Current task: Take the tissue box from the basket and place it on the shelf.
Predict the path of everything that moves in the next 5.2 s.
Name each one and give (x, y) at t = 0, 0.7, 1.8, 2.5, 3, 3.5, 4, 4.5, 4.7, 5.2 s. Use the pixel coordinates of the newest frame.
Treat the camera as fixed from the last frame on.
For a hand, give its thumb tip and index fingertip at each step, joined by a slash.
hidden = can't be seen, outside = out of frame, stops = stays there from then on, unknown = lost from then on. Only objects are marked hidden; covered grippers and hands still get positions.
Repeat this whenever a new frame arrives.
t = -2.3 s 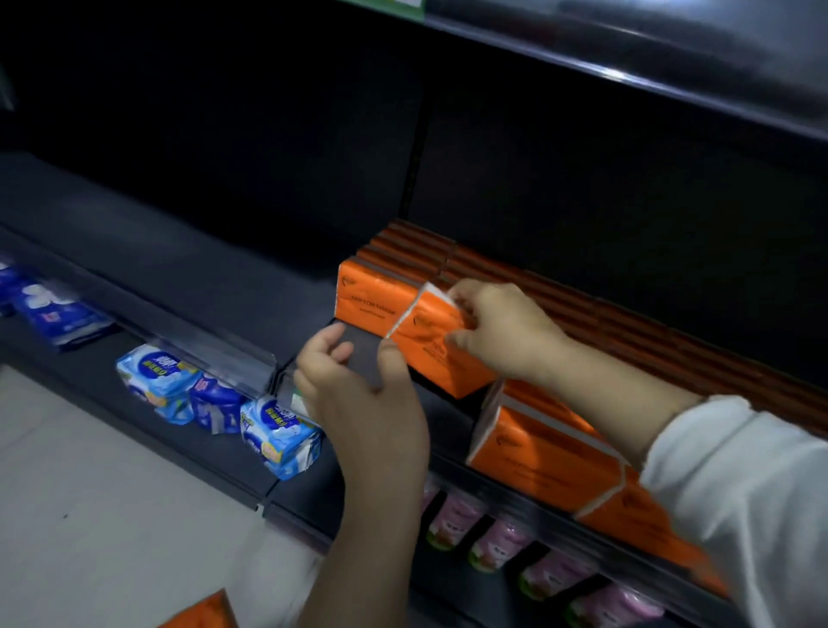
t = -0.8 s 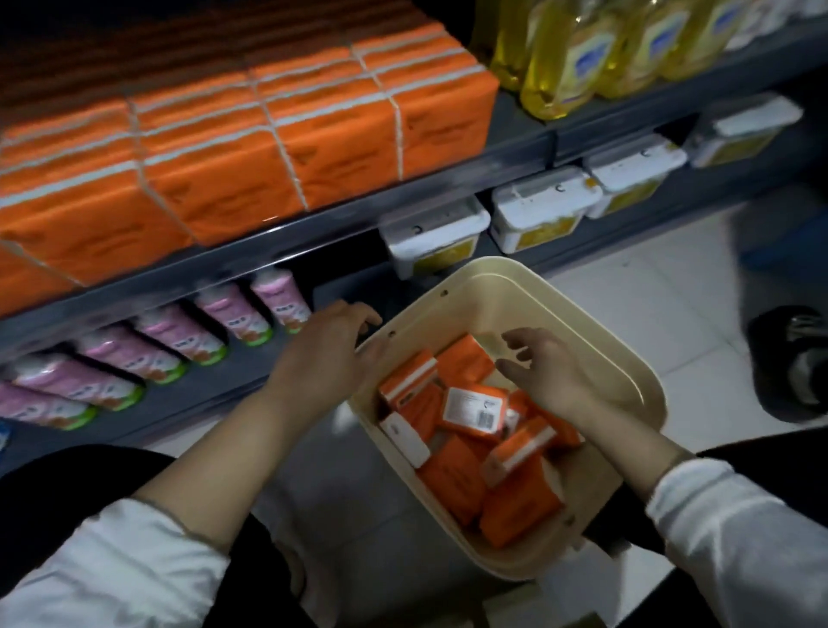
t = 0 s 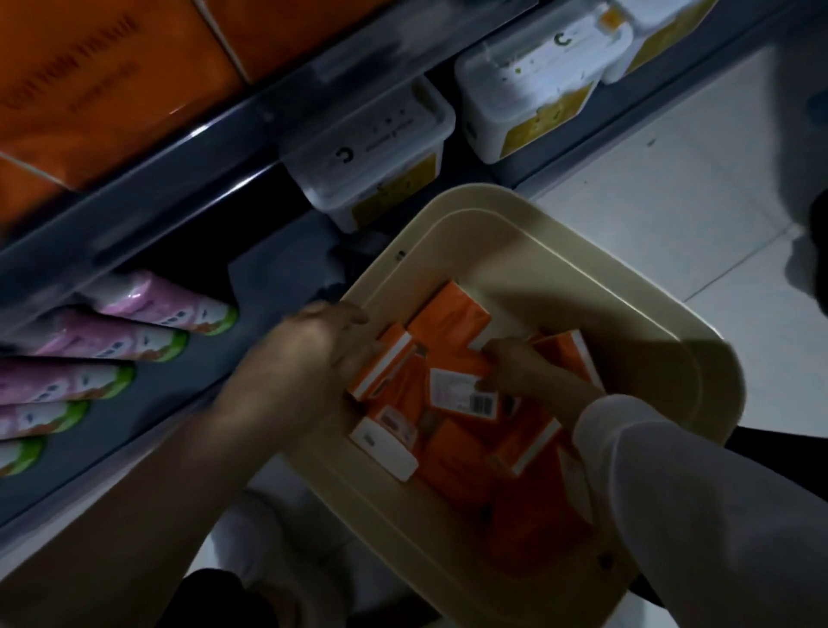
orange tissue pack: (463, 387) (356, 314) (290, 320) (214, 386) outside hidden hidden hidden outside outside
orange tissue pack: (382, 363) (382, 363) (390, 368) (394, 376) (328, 533) outside hidden hidden outside outside
left hand: (383, 333)/(371, 302) (308, 275)/(300, 258) (261, 318)/(245, 270) (185, 403)/(142, 342) outside unknown
right hand: (473, 383)/(484, 355) (392, 360)/(379, 270) (398, 337)/(396, 340) (444, 391)/(441, 370) (378, 535)/(347, 437) outside unknown

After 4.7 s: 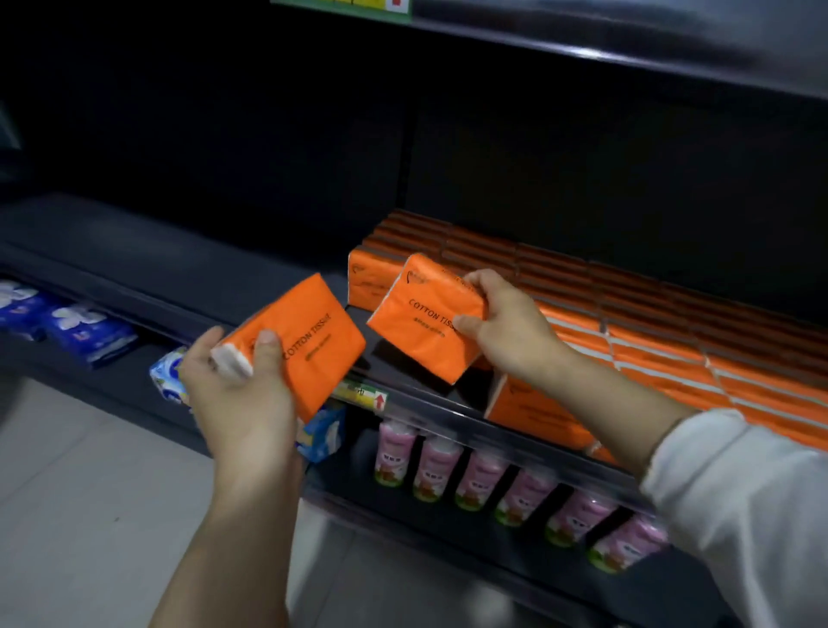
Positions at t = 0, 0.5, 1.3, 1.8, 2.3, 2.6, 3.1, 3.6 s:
orange tissue pack: (295, 346) (337, 353) (422, 400) (434, 360) (446, 365) (462, 377) stops
orange tissue pack: (428, 317) (446, 345) (452, 310) (452, 310) (452, 310) (452, 310) hidden hidden
left hand: (255, 323)/(211, 318) (303, 325)/(279, 316) (421, 362)/(387, 314) (412, 384)/(383, 333) (439, 399)/(422, 356) (515, 496)/(502, 454) outside outside
right hand: (451, 315)/(453, 282) (460, 334)/(465, 303) (416, 403)/(399, 327) (437, 358)/(430, 302) (453, 363)/(452, 302) (715, 561)/(704, 484) outside outside

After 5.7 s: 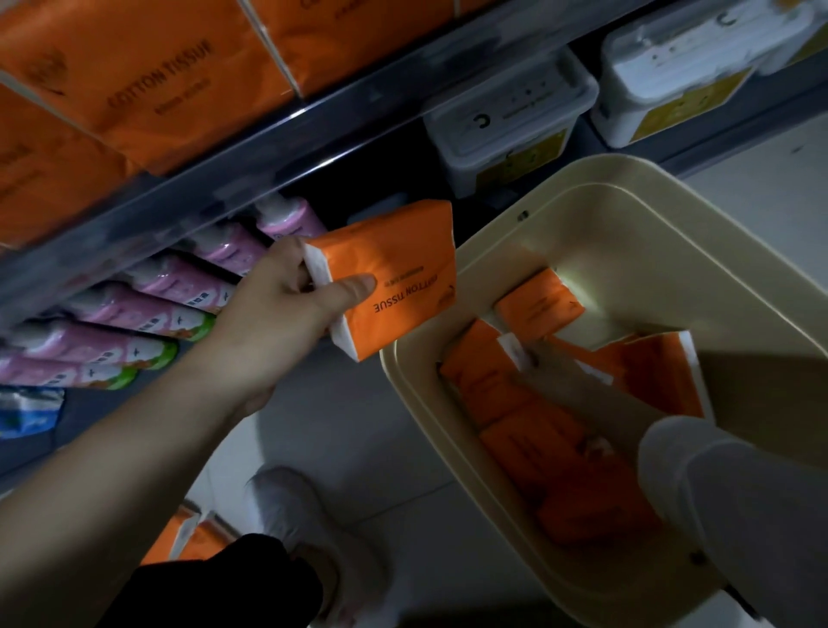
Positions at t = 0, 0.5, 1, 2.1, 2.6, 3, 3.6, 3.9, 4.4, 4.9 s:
orange tissue pack: (384, 277) (289, 264) outside outside outside outside outside outside outside outside
orange tissue pack: (498, 369) (513, 315) (102, 332) hidden outside outside hidden hidden hidden hidden
left hand: (377, 278)/(356, 258) (265, 255)/(246, 211) (21, 354)/(1, 348) outside outside outside outside outside outside outside
right hand: (484, 372)/(486, 354) (549, 309)/(536, 303) (284, 259)/(279, 225) outside outside outside outside outside outside outside

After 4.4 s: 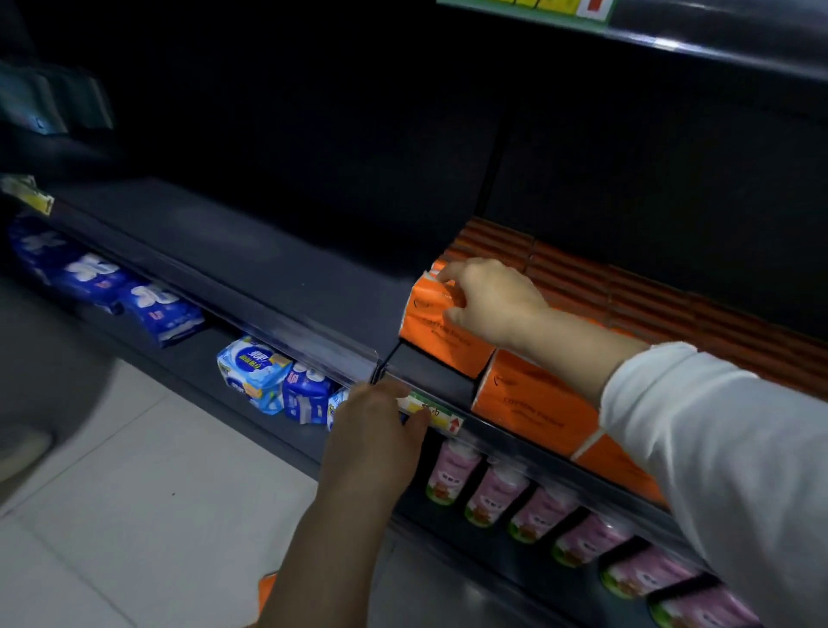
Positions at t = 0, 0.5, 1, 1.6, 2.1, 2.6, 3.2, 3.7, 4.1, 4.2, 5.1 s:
left hand: (422, 400)/(406, 378) (434, 407)/(415, 385) (513, 491)/(488, 463) outside outside outside outside outside outside outside outside
right hand: (447, 309)/(439, 276) (450, 313)/(450, 283) (802, 564)/(779, 496) outside outside outside outside outside unknown

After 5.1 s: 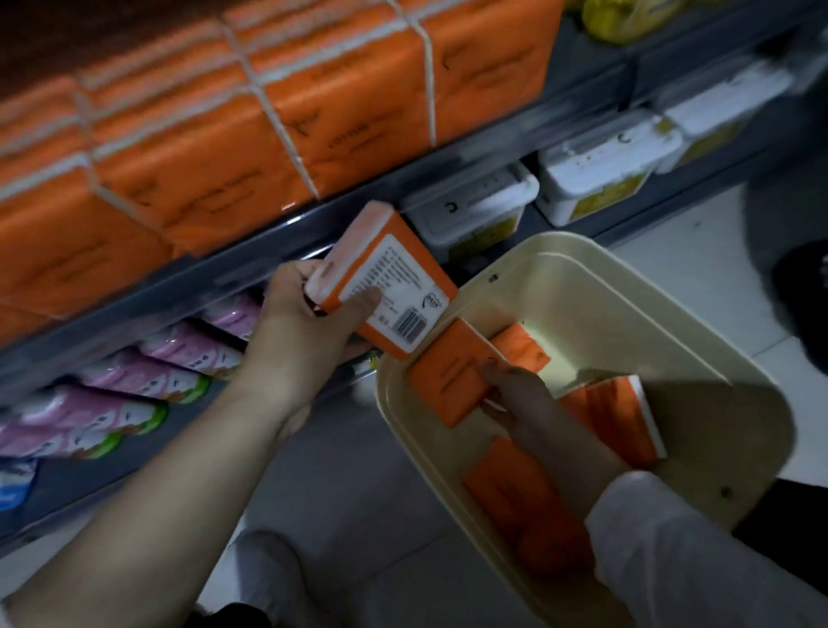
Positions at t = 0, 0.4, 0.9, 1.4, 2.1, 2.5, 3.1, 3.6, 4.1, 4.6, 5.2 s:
orange tissue pack: (383, 280) (356, 351) (220, 444) (15, 400) outside outside outside outside outside outside outside
orange tissue pack: (455, 372) (455, 383) (443, 377) (284, 424) (26, 469) outside outside outside outside stops
left hand: (373, 289)/(355, 274) (315, 364)/(348, 306) (288, 514)/(272, 418) (58, 410)/(11, 308) outside outside outside outside outside outside outside
right hand: (477, 361)/(477, 359) (473, 351)/(465, 354) (415, 355)/(396, 349) (232, 406)/(234, 368) outside outside outside outside outside outside outside

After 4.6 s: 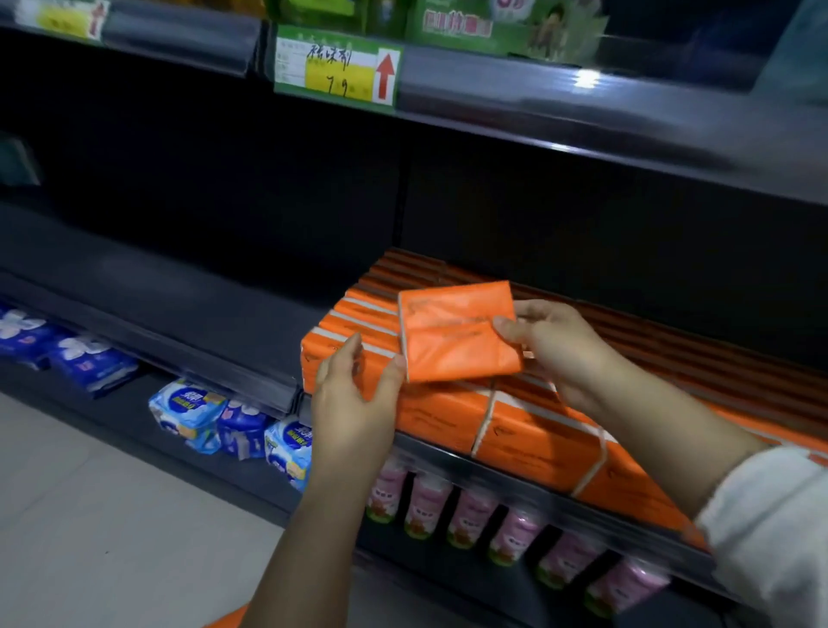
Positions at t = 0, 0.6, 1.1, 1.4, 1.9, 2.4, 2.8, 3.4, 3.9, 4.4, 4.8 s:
orange tissue pack: (459, 331) (418, 289) (423, 290) (423, 290) hidden hidden hidden hidden hidden hidden hidden
left hand: (401, 353)/(362, 323) (419, 378)/(385, 342) (411, 393)/(389, 353) (531, 449)/(521, 415) outside outside outside outside outside outside outside
right hand: (490, 321)/(485, 312) (437, 277)/(440, 282) (482, 306)/(482, 310) (662, 493)/(661, 454) outside outside outside outside outside outside outside

